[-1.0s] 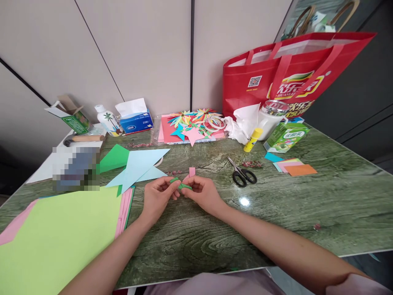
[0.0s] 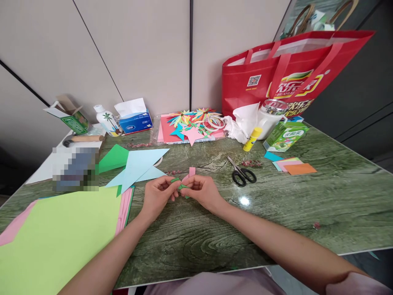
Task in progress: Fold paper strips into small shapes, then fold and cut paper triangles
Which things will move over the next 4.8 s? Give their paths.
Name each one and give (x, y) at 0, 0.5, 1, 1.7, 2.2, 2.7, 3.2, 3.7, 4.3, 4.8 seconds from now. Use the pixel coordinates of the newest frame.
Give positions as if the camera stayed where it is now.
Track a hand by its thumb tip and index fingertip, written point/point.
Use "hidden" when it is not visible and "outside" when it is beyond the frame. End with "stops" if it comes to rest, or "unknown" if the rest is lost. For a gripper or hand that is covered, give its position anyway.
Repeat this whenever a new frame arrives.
green paper strip: (180, 186) (180, 184) (178, 183) (170, 186) (179, 183) (181, 194) (182, 179) (187, 177) (185, 182) (187, 189)
left hand: (181, 183)/(179, 186) (183, 183)/(180, 183) (185, 186)/(182, 178) (183, 182)/(180, 187) (181, 182)/(180, 181) (185, 186)/(188, 188) (186, 185)/(188, 192) (183, 185)/(184, 186) (182, 184)/(179, 178) (183, 187)/(183, 186)
right hand: (180, 192)/(183, 187) (182, 192)/(183, 183) (182, 193)/(181, 182) (182, 186)/(183, 185) (183, 186)/(184, 179) (184, 187)/(187, 182) (184, 184)/(186, 183) (187, 181)/(187, 182) (186, 181)/(185, 185) (184, 185)/(186, 191)

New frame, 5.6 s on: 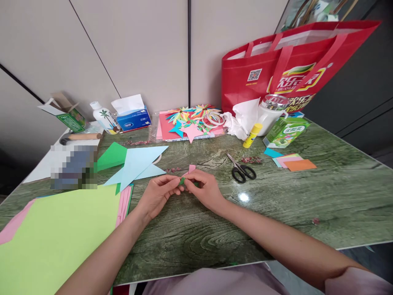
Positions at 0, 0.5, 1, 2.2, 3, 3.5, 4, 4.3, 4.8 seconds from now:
right hand: (185, 181)/(181, 182) (184, 184)/(183, 183) (185, 185)/(183, 184) (180, 192)/(184, 180) (180, 190)/(184, 181) (184, 181)/(189, 172) (185, 180)/(186, 173) (185, 179)/(185, 176) (183, 180)/(183, 178)

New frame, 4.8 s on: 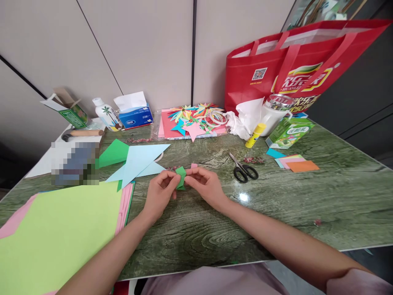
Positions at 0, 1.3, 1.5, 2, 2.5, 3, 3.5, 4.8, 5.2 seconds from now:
green paper strip: (181, 177) (193, 192) (184, 182) (184, 183) (184, 184) (183, 185) (183, 182) (186, 187) (185, 182)
left hand: (182, 177)/(181, 182) (186, 188)/(190, 187) (183, 177)/(186, 185) (186, 183)/(184, 185) (184, 182)/(182, 183) (185, 185)/(182, 185) (184, 182)/(182, 180) (186, 189)/(183, 196) (185, 184)/(182, 191)
right hand: (186, 178)/(186, 176) (189, 182)/(192, 187) (189, 181)/(191, 186) (186, 182)/(188, 186) (185, 184)/(183, 186) (185, 185)/(183, 189) (185, 182)/(184, 184) (189, 184)/(193, 190) (188, 180)/(191, 185)

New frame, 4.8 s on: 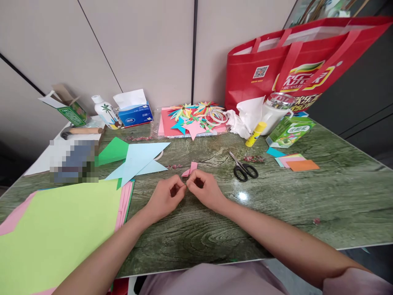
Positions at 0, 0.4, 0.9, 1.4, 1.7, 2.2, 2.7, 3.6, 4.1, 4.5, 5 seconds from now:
green paper strip: (185, 185) (185, 180) (195, 170) (197, 169) hidden hidden hidden hidden hidden hidden hidden
pink paper strip: (192, 168) (192, 168) (190, 169) (182, 159) (184, 170) (182, 173) (187, 175) (181, 176) stops
left hand: (185, 187)/(182, 195) (185, 182)/(182, 189) (184, 182)/(187, 179) (174, 174)/(180, 165) (181, 178)/(180, 173) (180, 176)/(178, 170) (183, 178)/(182, 175) (181, 176)/(179, 176) (181, 176)/(179, 178) (184, 178)/(183, 181) (183, 177)/(182, 179)
right hand: (189, 183)/(192, 188) (187, 178)/(191, 184) (199, 166)/(200, 167) (201, 169)/(197, 168) (191, 174)/(192, 160) (189, 173)/(191, 172) (186, 176)/(184, 174) (186, 177)/(185, 173) (186, 174)/(184, 179) (183, 183)/(183, 180) (184, 180)/(183, 178)

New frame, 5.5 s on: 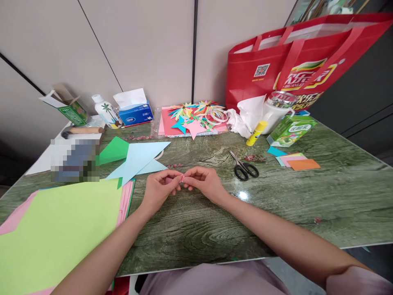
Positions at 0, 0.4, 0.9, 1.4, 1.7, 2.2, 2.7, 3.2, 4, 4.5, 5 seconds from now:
pink paper strip: (181, 178) (181, 178) (181, 178) (179, 178) (177, 180) (179, 178) (180, 178) (180, 177) (183, 175) (182, 170) (185, 178)
left hand: (183, 178)/(184, 177) (184, 178)/(184, 178) (184, 178)/(184, 178) (185, 179)/(184, 176) (187, 182)/(182, 177) (185, 178)/(181, 179) (186, 179)/(182, 178) (184, 178)/(180, 171) (183, 179)/(181, 170) (183, 177)/(184, 176) (187, 180)/(186, 187)

